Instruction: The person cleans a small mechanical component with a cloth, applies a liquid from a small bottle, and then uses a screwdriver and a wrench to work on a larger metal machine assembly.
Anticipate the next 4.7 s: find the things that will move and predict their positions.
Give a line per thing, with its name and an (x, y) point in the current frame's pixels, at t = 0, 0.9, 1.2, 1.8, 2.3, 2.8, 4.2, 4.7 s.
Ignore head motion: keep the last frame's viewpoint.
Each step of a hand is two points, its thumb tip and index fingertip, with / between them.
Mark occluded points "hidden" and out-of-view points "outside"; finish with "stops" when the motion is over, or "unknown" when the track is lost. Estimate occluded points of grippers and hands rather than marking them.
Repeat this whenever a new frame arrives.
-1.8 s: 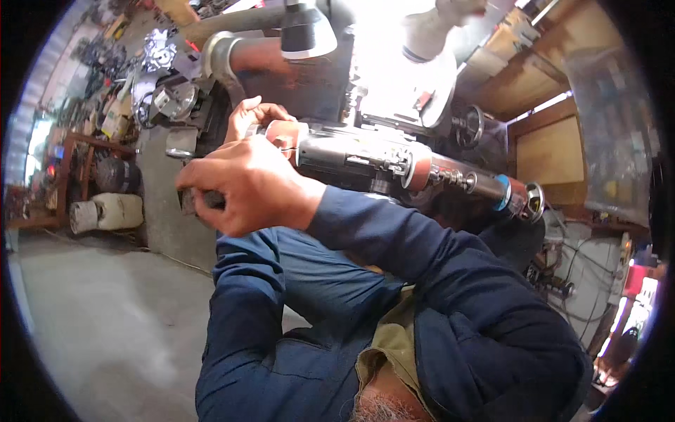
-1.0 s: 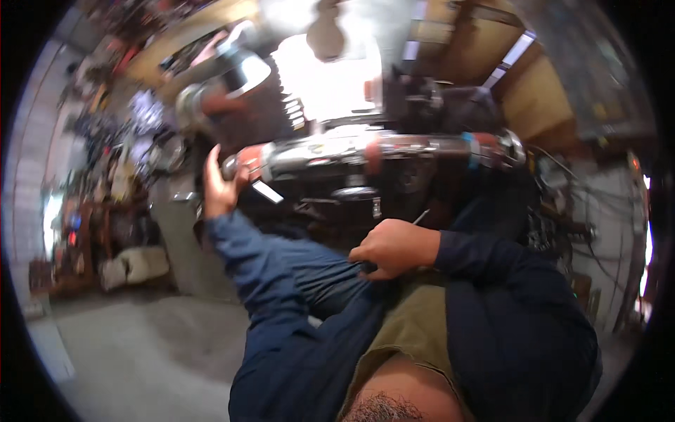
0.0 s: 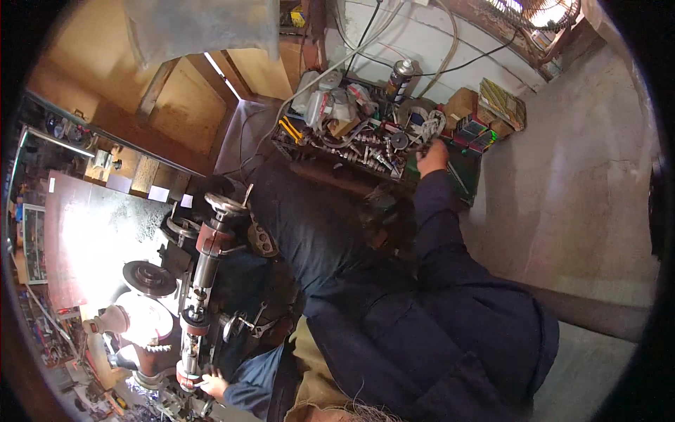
left hand: (206, 390)/(205, 391) (209, 374)/(210, 373) (206, 419)/(203, 415) (187, 395)/(190, 385) (196, 404)/(189, 400) (189, 408)/(181, 392) (191, 397)/(185, 393) (191, 397)/(189, 395)
right hand: (403, 139)/(410, 137) (402, 131)/(418, 124) (228, 312)/(211, 305) (217, 396)/(202, 403) (220, 398)/(205, 403) (219, 397)/(203, 403) (219, 393)/(222, 387) (205, 394)/(222, 393)

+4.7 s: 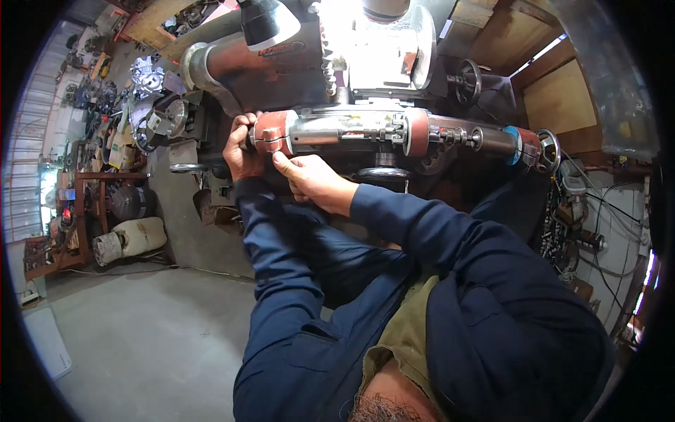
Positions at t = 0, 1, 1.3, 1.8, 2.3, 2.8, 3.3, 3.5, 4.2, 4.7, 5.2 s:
round knurled metal knob: (251, 134) (250, 137) (253, 133) (255, 134) (261, 127) (254, 134) (250, 134) (245, 140) (240, 136) (233, 138) (243, 135)
steel clamp lever: (276, 154) (289, 165) stops
left hand: (244, 129)/(245, 124) (237, 130)/(236, 113) (245, 117)/(248, 113) (236, 126)/(242, 109) (254, 116)/(252, 109) (249, 119)/(250, 116) (243, 118)/(247, 119) (237, 132)/(234, 128) (231, 122)/(236, 117) (228, 125)/(234, 114) (240, 119)/(245, 113)
right hand: (277, 154)/(288, 179) (370, 221)/(372, 213) (365, 207)/(357, 186) (307, 139)/(322, 120) (391, 237)/(373, 232) (500, 231)/(503, 212) (510, 226)/(512, 206) (510, 225)/(512, 204) (508, 226)/(510, 204) (508, 228)/(510, 208) (434, 220)/(428, 204)

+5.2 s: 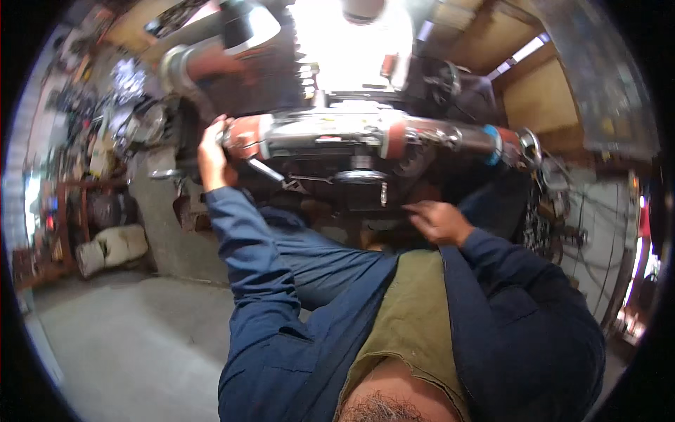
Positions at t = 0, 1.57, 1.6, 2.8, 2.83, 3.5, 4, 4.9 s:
steel clamp lever: (266, 170) (279, 159) (279, 156) (256, 156) stops
spoked chrome handwheel: (529, 150) (529, 150) (529, 150) (529, 150) (529, 150) (512, 144) (516, 144) (520, 146)
left hand: (220, 122)/(224, 115) (259, 92)/(263, 108) (261, 90)/(264, 106) (219, 123)/(217, 121) (221, 119)/(219, 118) (215, 112)/(224, 116) (213, 119)/(223, 119) (189, 161)/(195, 154)
right hand: (414, 222)/(409, 206) (279, 149)/(268, 145) (280, 150)/(271, 143) (350, 233)/(339, 218) (371, 236)/(359, 222) (521, 127)/(522, 123) (526, 129)/(524, 125) (535, 137)/(519, 125)

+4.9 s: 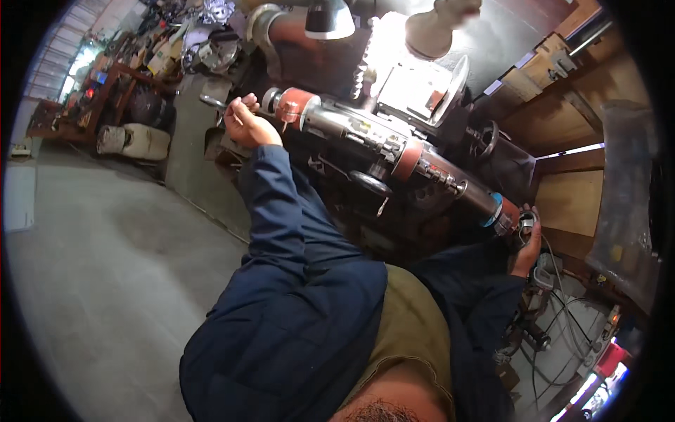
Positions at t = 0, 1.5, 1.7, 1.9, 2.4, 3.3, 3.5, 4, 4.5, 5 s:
spoked chrome handwheel: (525, 226) (524, 231) (523, 229) (522, 231) (524, 231) (533, 214) (527, 211) (535, 211) (532, 210) (528, 206)
left hand: (238, 102)/(245, 99) (331, 89)/(316, 76) (371, 72)/(358, 58) (379, 60)/(374, 53) (338, 56)/(322, 49) (307, 74)/(306, 69) (300, 67)/(298, 64) (305, 66)/(302, 65) (309, 63)/(304, 62) (305, 117)/(301, 116)
right hand: (541, 224)/(533, 207) (540, 216)/(530, 197) (538, 217)/(529, 197) (537, 217)/(529, 196) (546, 219)/(530, 198) (547, 198)/(541, 172) (542, 197)/(535, 168) (558, 192)/(547, 175) (546, 190)/(534, 169) (540, 190)/(534, 182)

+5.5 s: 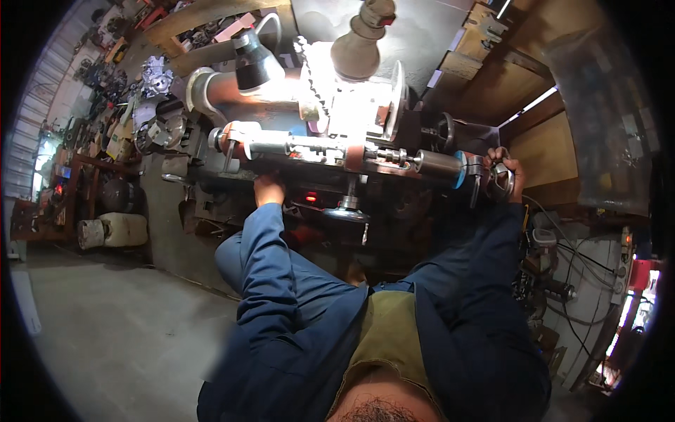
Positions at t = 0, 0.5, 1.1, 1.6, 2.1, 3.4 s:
spoked chrome handwheel: (502, 180) (510, 180) (513, 179) (514, 180) (507, 173) (496, 167)
left hand: (284, 169)/(281, 171) (258, 119)/(252, 112) (259, 112)/(256, 101) (257, 110)/(254, 101) (258, 108)/(254, 101) (201, 137)/(202, 137)
right hand: (511, 165)/(504, 159) (530, 165)/(515, 148) (522, 162)/(505, 143) (534, 158)/(517, 137) (522, 161)/(503, 134) (469, 192)/(483, 174)

